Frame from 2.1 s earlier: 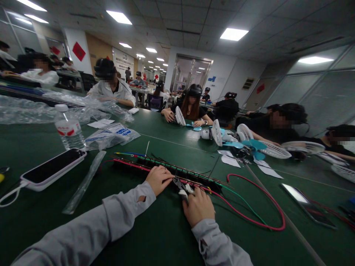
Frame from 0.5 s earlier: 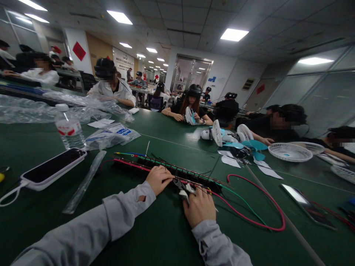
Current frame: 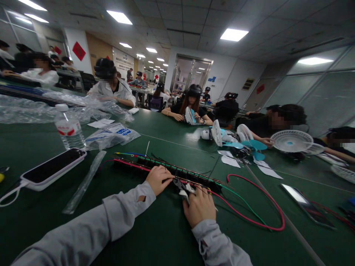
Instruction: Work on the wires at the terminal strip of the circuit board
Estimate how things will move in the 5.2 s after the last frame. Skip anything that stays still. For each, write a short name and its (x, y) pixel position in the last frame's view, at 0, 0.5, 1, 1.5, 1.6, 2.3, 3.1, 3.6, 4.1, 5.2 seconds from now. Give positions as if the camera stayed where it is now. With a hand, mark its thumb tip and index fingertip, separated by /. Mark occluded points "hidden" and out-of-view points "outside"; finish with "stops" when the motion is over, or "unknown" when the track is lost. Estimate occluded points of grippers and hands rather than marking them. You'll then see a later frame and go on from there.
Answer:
right hand: (186, 198)/(190, 195) (186, 199)/(189, 196) (186, 199)/(189, 200) (185, 199)/(189, 202) (185, 199)/(189, 201) (187, 207)/(190, 201) (184, 199)/(187, 199) (182, 198)/(190, 192) (184, 200)/(189, 193) (188, 202)/(191, 191)

